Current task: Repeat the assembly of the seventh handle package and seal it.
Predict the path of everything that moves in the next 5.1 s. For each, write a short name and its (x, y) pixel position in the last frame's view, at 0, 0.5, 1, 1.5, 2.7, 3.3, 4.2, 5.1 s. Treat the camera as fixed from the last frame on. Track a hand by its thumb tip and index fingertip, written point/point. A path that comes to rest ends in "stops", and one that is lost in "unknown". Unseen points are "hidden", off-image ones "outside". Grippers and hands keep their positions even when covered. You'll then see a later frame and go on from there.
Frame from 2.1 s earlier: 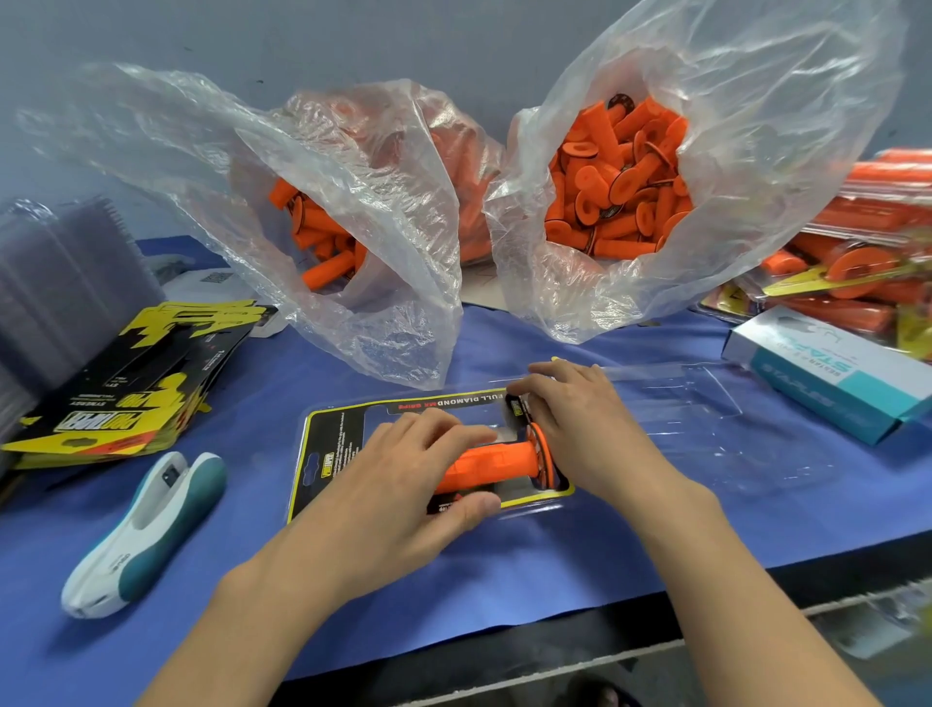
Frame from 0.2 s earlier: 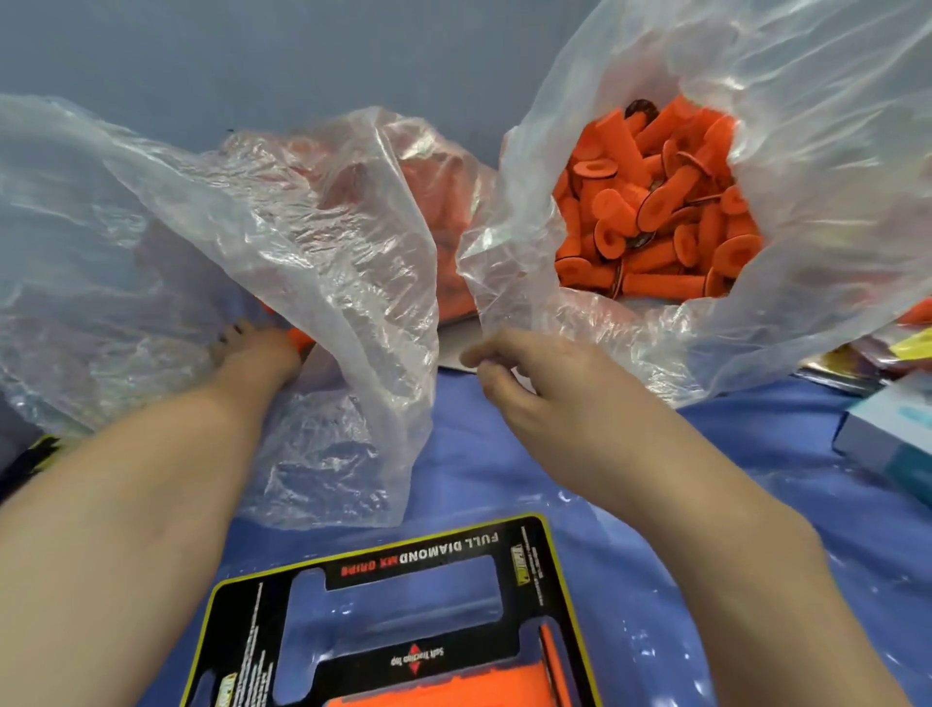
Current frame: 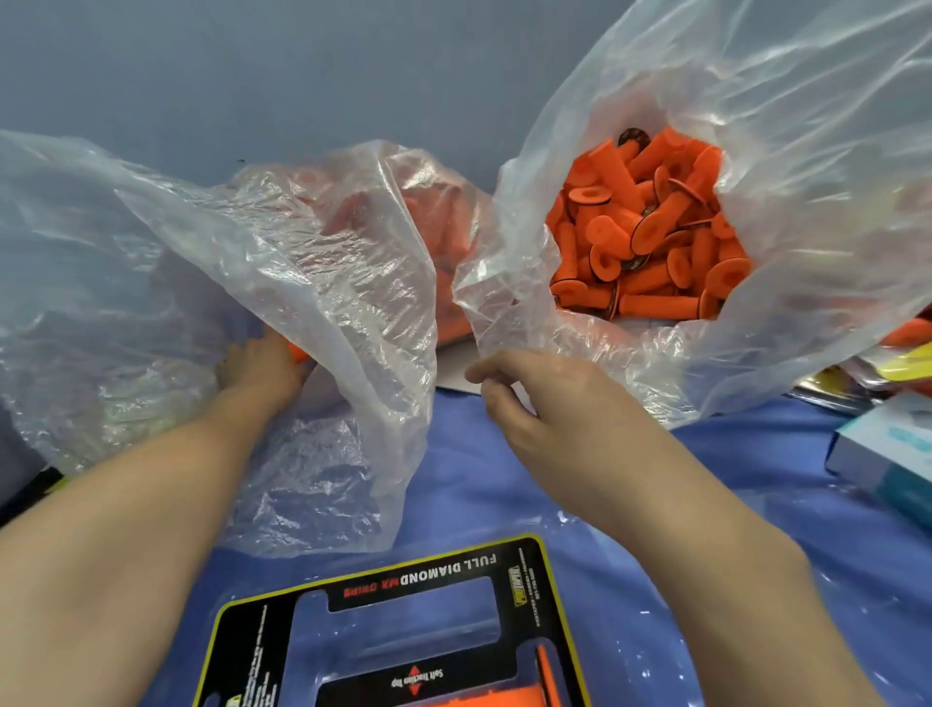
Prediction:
clear blister package with printed card: (393, 656) (393, 656) (393, 656) (393, 656) (393, 656) (393, 656) (396, 694) outside
orange handlebar grip: (296, 351) (178, 438) (220, 618) (407, 545) (366, 553) (374, 608) (385, 644) (353, 695)
left hand: (292, 360)/(277, 350) (161, 412)/(99, 322) (277, 552)/(58, 536) (371, 608)/(350, 542) (292, 588)/(281, 580) (282, 615)/(283, 665) (281, 606)/(264, 612) outside/(408, 704)
right hand: (488, 376)/(460, 373) (342, 469)/(372, 308) (258, 661)/(190, 596) (425, 560)/(381, 494) (387, 577)/(372, 484) (452, 599)/(445, 515) (483, 561)/(461, 537) outside

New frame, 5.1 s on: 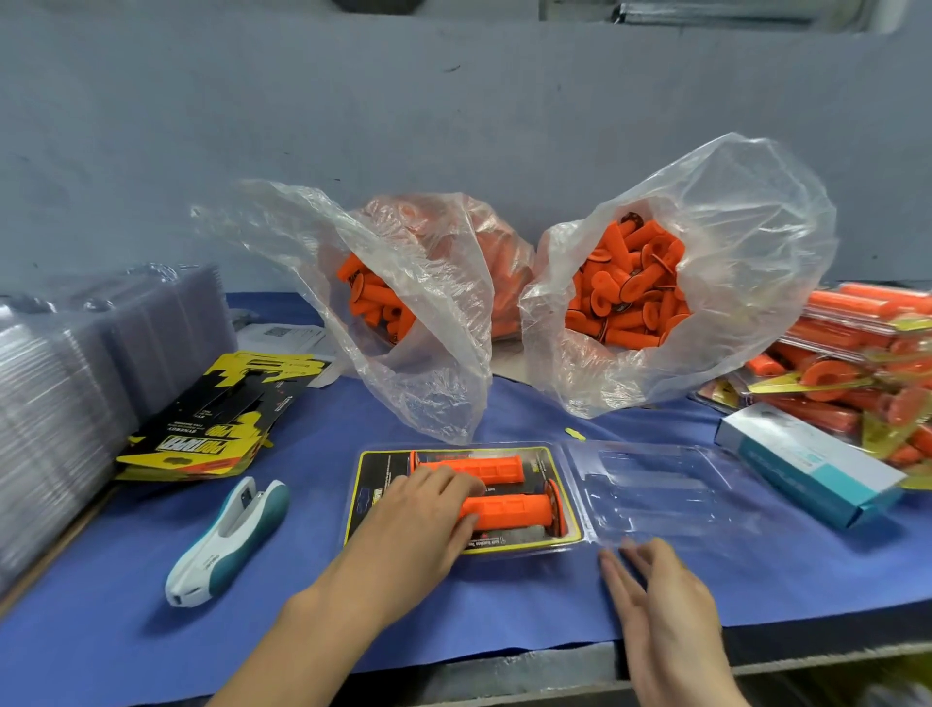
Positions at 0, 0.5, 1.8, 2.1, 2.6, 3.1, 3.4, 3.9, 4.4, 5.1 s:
clear blister package with printed card: (473, 496) (464, 497) (452, 496) (473, 498) (482, 499) (506, 506) stops
orange handlebar grip: (510, 512) (510, 512) (487, 509) (504, 507) (518, 506) (555, 511) stops
orange handlebar grip: (470, 471) (470, 471) (463, 472) (483, 473) (487, 473) (508, 480) stops
left hand: (481, 508)/(487, 486) (470, 508)/(483, 489) (376, 500)/(371, 511) (397, 505)/(403, 507) (408, 522)/(418, 524) (438, 540)/(449, 547) (418, 532)/(433, 552) (424, 555)/(434, 572) (399, 540)/(428, 565) (399, 551)/(418, 557)
right hand: (637, 539)/(624, 536) (617, 503)/(621, 490) (522, 565)/(512, 541) (527, 558)/(507, 536) (550, 559)/(511, 530) (489, 572)/(467, 557) (492, 576)/(469, 558) (493, 576)/(466, 555) (494, 575)/(465, 553) (470, 561)/(461, 552)

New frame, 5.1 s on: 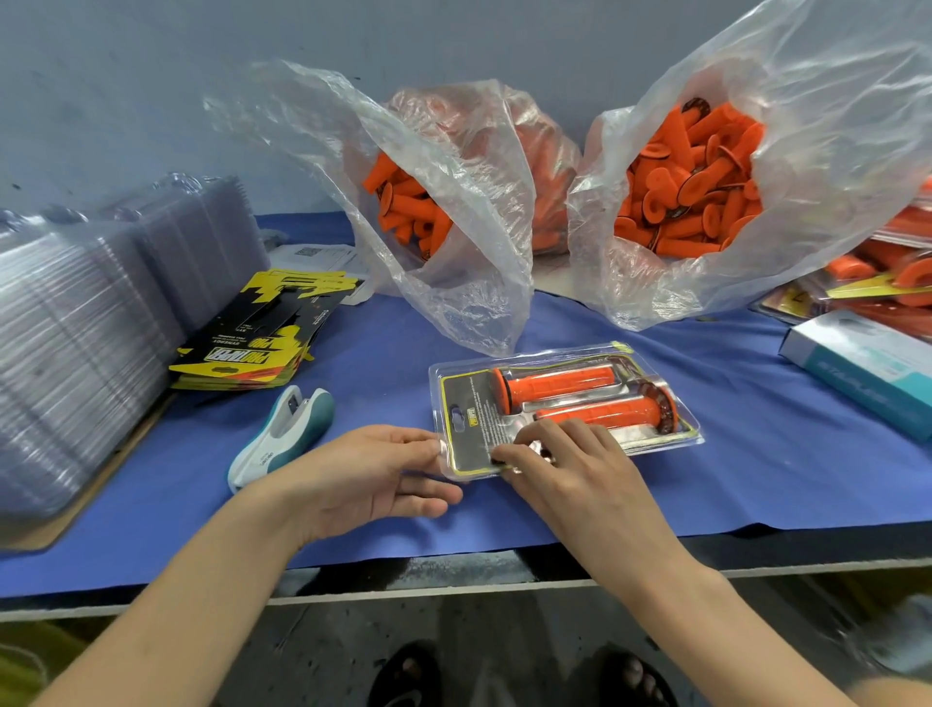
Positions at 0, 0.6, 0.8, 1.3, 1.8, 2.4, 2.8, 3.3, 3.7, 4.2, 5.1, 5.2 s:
orange handlebar grip: (603, 415) (603, 408) (603, 410) (603, 414) (599, 415) (601, 416) (601, 412) (588, 419) (595, 418) (607, 412) (576, 378) (569, 378)
orange handlebar grip: (556, 385) (557, 382) (558, 382) (557, 385) (555, 385) (557, 383) (559, 383) (551, 379) (557, 378) (557, 386) (525, 390) (520, 393)
left hand: (444, 453)/(462, 459) (459, 440)/(490, 448) (459, 442)/(490, 448) (475, 444)/(475, 460) (476, 450)/(481, 463) (471, 452)/(477, 458) (503, 463)/(494, 442) (486, 456)/(473, 464) (490, 457)/(478, 464) (527, 475)/(527, 478) (492, 461)/(484, 479) (512, 469)/(504, 490)
right hand: (516, 463)/(507, 454) (509, 452)/(508, 439) (514, 453)/(508, 444) (513, 448)/(510, 446) (509, 471)/(505, 450) (535, 486)/(507, 462) (543, 469)/(506, 452) (606, 448)/(608, 454) (643, 445)/(639, 449) (568, 474)/(549, 471) (615, 474)/(619, 477) (619, 478)/(620, 481)

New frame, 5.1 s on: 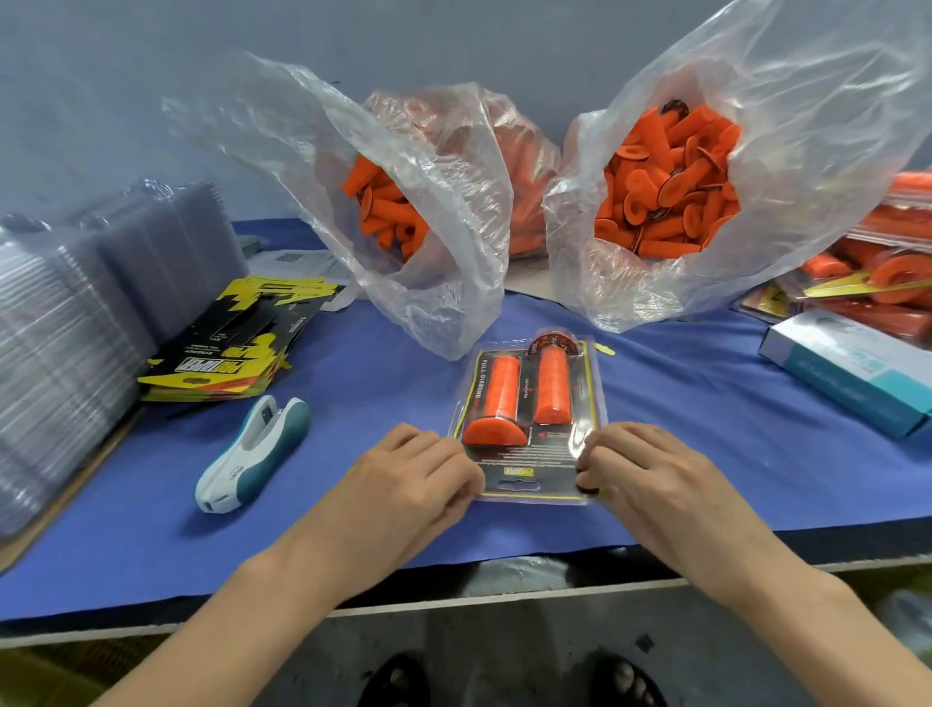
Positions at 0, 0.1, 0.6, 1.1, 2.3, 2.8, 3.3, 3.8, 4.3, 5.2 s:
clear blister package with printed card: (527, 417) (525, 420) (524, 440) (488, 418) (510, 411) (506, 406) (512, 408) (521, 401) (524, 397) (519, 404)
orange handlebar grip: (552, 383) (545, 384) (524, 389) (469, 382) (476, 381) (476, 382) (477, 387) (489, 379) (497, 375) (481, 385)
orange handlebar grip: (501, 396) (495, 400) (490, 424) (454, 417) (488, 424) (499, 421) (508, 421) (538, 407) (548, 405) (520, 414)
left hand: (467, 470)/(459, 489) (487, 478)/(479, 500) (517, 521)/(506, 534) (529, 475)/(513, 489) (427, 447)/(408, 442) (419, 369)/(425, 398) (423, 381)/(431, 407) (423, 377)/(444, 396) (422, 370)/(442, 385) (390, 410)/(407, 389)
right hand: (593, 480)/(597, 484) (598, 484)/(597, 488) (575, 508)/(584, 518) (573, 494)/(569, 498) (588, 470)/(601, 473) (613, 455)/(608, 459) (623, 448)/(623, 449) (653, 428)/(642, 428) (660, 427)/(641, 428) (643, 438)/(634, 428)

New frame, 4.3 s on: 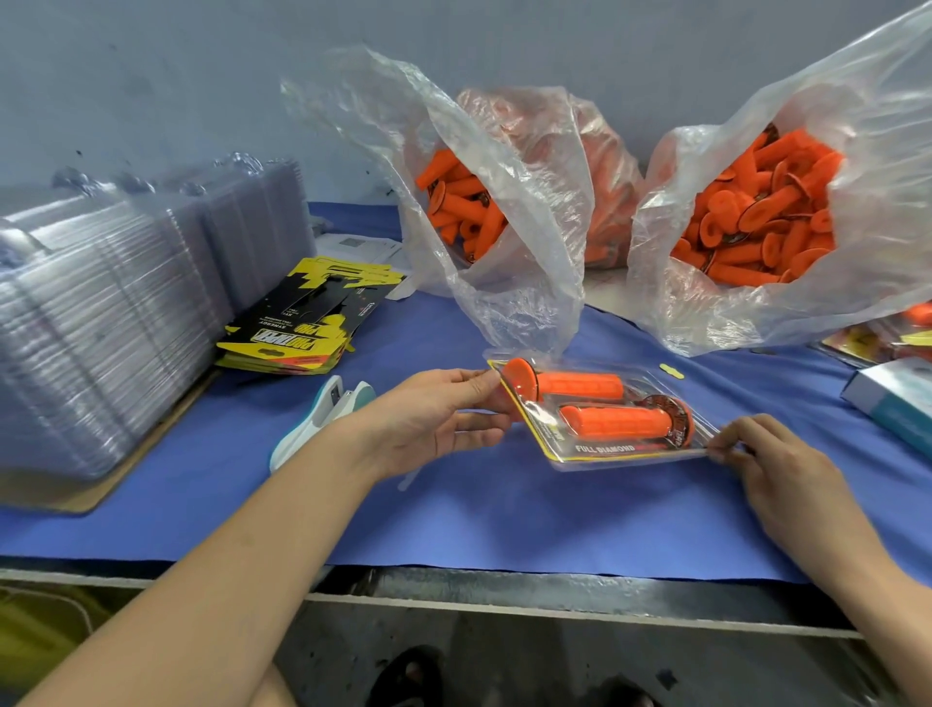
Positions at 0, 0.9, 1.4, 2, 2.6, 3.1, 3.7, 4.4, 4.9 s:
clear blister package with printed card: (597, 411) (591, 418) (592, 422) (588, 409) (594, 404) (574, 398) (572, 396) (569, 403) (574, 404)
orange handlebar grip: (571, 385) (553, 394) (553, 397) (553, 384) (550, 382) (534, 374) stops
orange handlebar grip: (623, 423) (591, 428) (595, 432) (584, 418) (571, 418) (546, 411) (543, 402) (542, 412) (546, 413)
white and teal stapler: (316, 420) (316, 420) (316, 420) (316, 420) (316, 420) (348, 412) (465, 473) (485, 465) (487, 472)
left hand: (500, 370)/(516, 389) (459, 406)/(479, 387) (485, 415)/(482, 416) (484, 436)/(478, 433) (474, 429)/(473, 435) (368, 421)/(320, 413) (492, 415)/(508, 457) (507, 403)/(520, 450) (511, 410)/(520, 453)
right hand: (736, 460)/(717, 459) (717, 469)/(711, 458) (714, 466)/(710, 457) (710, 462)/(703, 458) (608, 465)/(583, 449) (578, 460)/(553, 441) (569, 446)/(546, 433) (568, 457)/(546, 452) (570, 454)/(548, 455)

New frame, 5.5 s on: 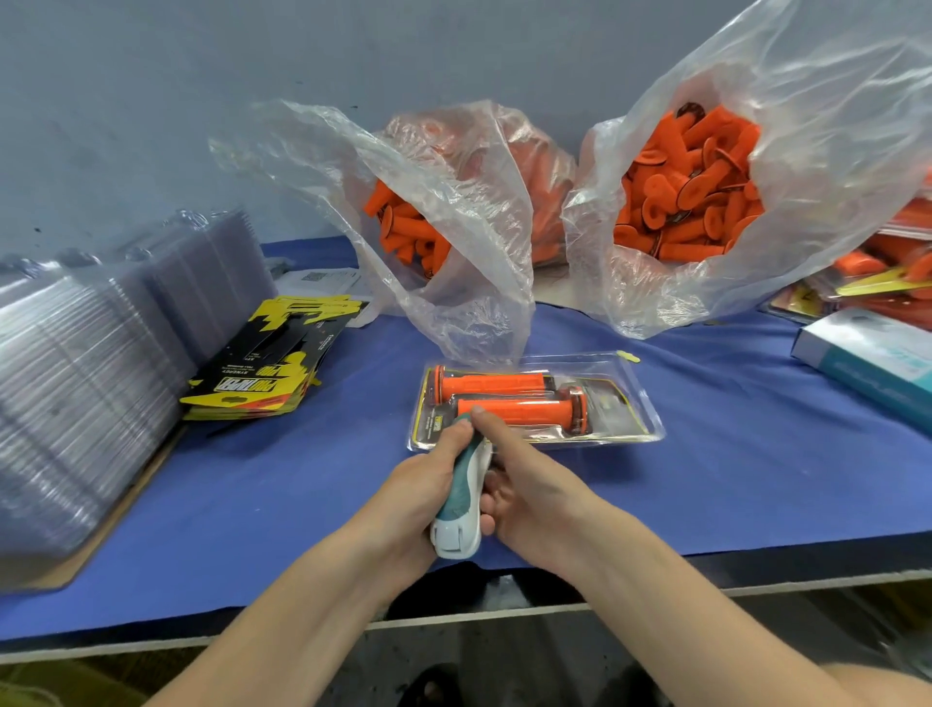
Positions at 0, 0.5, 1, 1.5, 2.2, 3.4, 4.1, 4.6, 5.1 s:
clear blister package with printed card: (533, 401) (536, 407) (534, 404) (492, 433) (580, 447) (567, 407) (564, 410) (564, 407) (570, 405)
orange handlebar grip: (492, 385) (493, 386) (489, 387) (442, 421) (601, 413) (596, 417) (594, 422) (593, 418) (601, 413)
orange handlebar grip: (520, 413) (524, 417) (521, 419) (495, 441) (592, 460) (563, 386) (561, 389) (560, 386) (570, 384)
white and teal stapler: (463, 493) (463, 504) (307, 517) (319, 422) (314, 447) (314, 447) (314, 447) (314, 447) (367, 445)
left hand: (481, 418)/(503, 461) (487, 427)/(505, 472) (363, 470)/(344, 533) (359, 408)/(322, 416) (410, 379)/(379, 358) (475, 419)/(489, 421) (486, 433)/(495, 423) (453, 395)/(467, 421) (400, 435)/(369, 467)
right hand: (465, 408)/(452, 448) (463, 419)/(468, 464) (483, 448)/(469, 446) (474, 486)/(462, 488) (644, 410)/(618, 395) (527, 424)/(512, 436) (498, 431)/(492, 439) (500, 430)/(495, 429) (506, 419)/(503, 417)

